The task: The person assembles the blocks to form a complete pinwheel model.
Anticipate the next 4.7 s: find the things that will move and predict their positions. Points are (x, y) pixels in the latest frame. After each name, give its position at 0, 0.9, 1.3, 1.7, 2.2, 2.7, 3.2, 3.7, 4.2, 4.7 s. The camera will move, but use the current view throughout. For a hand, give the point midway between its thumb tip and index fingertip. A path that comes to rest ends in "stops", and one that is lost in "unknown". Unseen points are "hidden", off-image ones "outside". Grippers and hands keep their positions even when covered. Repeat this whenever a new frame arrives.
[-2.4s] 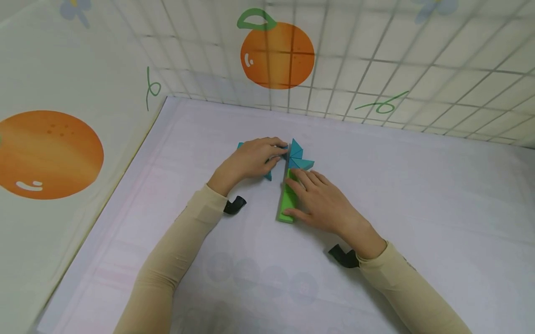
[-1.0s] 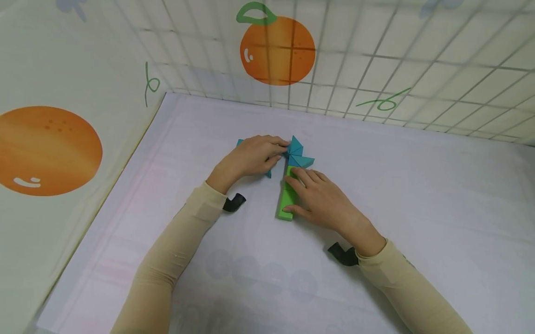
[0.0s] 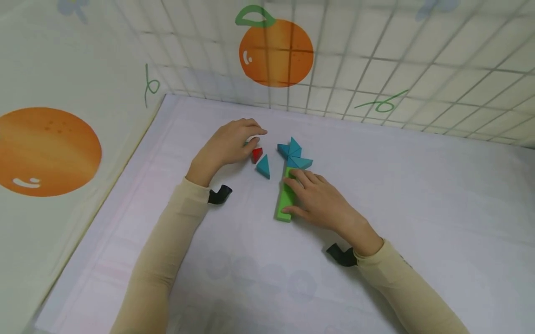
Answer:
blue triangular block: (241, 144) (241, 144) (241, 144) (241, 144) (241, 144) (250, 147) (252, 146) (257, 148) (261, 150) (265, 151)
red triangular block: (257, 154) (257, 154) (257, 154) (248, 160) (242, 164) (242, 164) hidden hidden hidden hidden
blue triangular block: (263, 167) (263, 167) (261, 169) (252, 177) (252, 183) stops
left hand: (261, 138) (258, 159) (259, 167) (251, 173) (248, 162) (252, 154) (254, 155) (259, 159) (262, 161) (265, 162)

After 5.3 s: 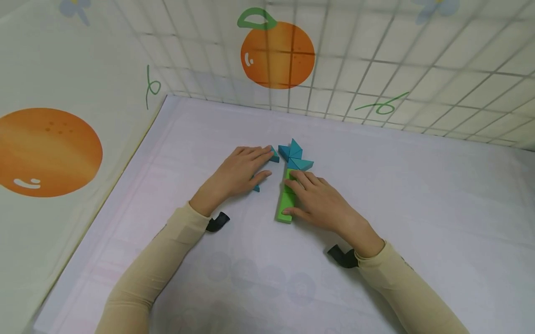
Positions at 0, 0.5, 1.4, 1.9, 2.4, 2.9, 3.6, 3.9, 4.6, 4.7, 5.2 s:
left hand: (270, 164) (270, 165) (272, 165) (274, 167) (276, 166) (277, 167) (278, 168) (278, 169) (268, 158) (261, 154) (241, 168)

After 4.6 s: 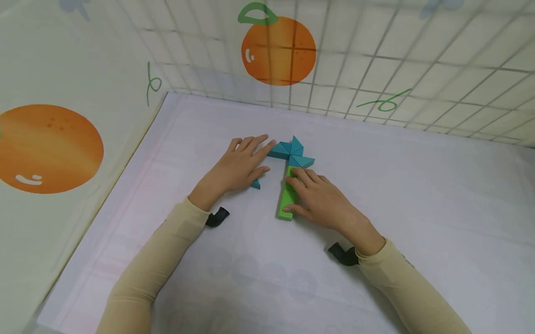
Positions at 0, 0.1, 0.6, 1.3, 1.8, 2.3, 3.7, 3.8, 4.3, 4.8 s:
red triangular block: hidden hidden (243, 164) (252, 161) (258, 160) (258, 159) (276, 160) (277, 160) (280, 158) (282, 158)
left hand: (269, 156) (262, 151) (242, 165) (248, 163) (251, 161) (254, 169) (271, 171) (272, 171) (275, 171) (276, 171)

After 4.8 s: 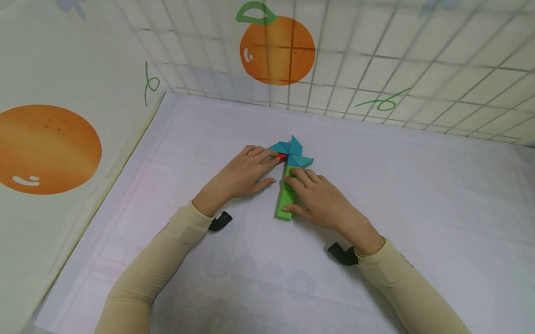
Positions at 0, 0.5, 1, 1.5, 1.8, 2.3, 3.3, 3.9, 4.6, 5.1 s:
blue triangular block: (250, 178) (250, 178) (250, 178) (250, 178) (250, 178) (250, 178) (250, 178) (251, 177) (258, 175) (263, 178)
left hand: (275, 171) (276, 171) (277, 171) (278, 171) (277, 170) (277, 171) (255, 152) (253, 174) (255, 176) (259, 179)

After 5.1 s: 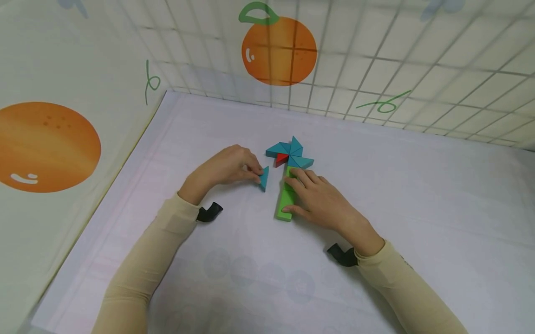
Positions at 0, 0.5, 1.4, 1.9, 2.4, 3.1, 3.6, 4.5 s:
blue triangular block: (263, 178) (269, 180) (272, 178) (278, 174) (280, 173) stops
left hand: (259, 179) (265, 183) (270, 186) (275, 182) (273, 184) (275, 184) stops

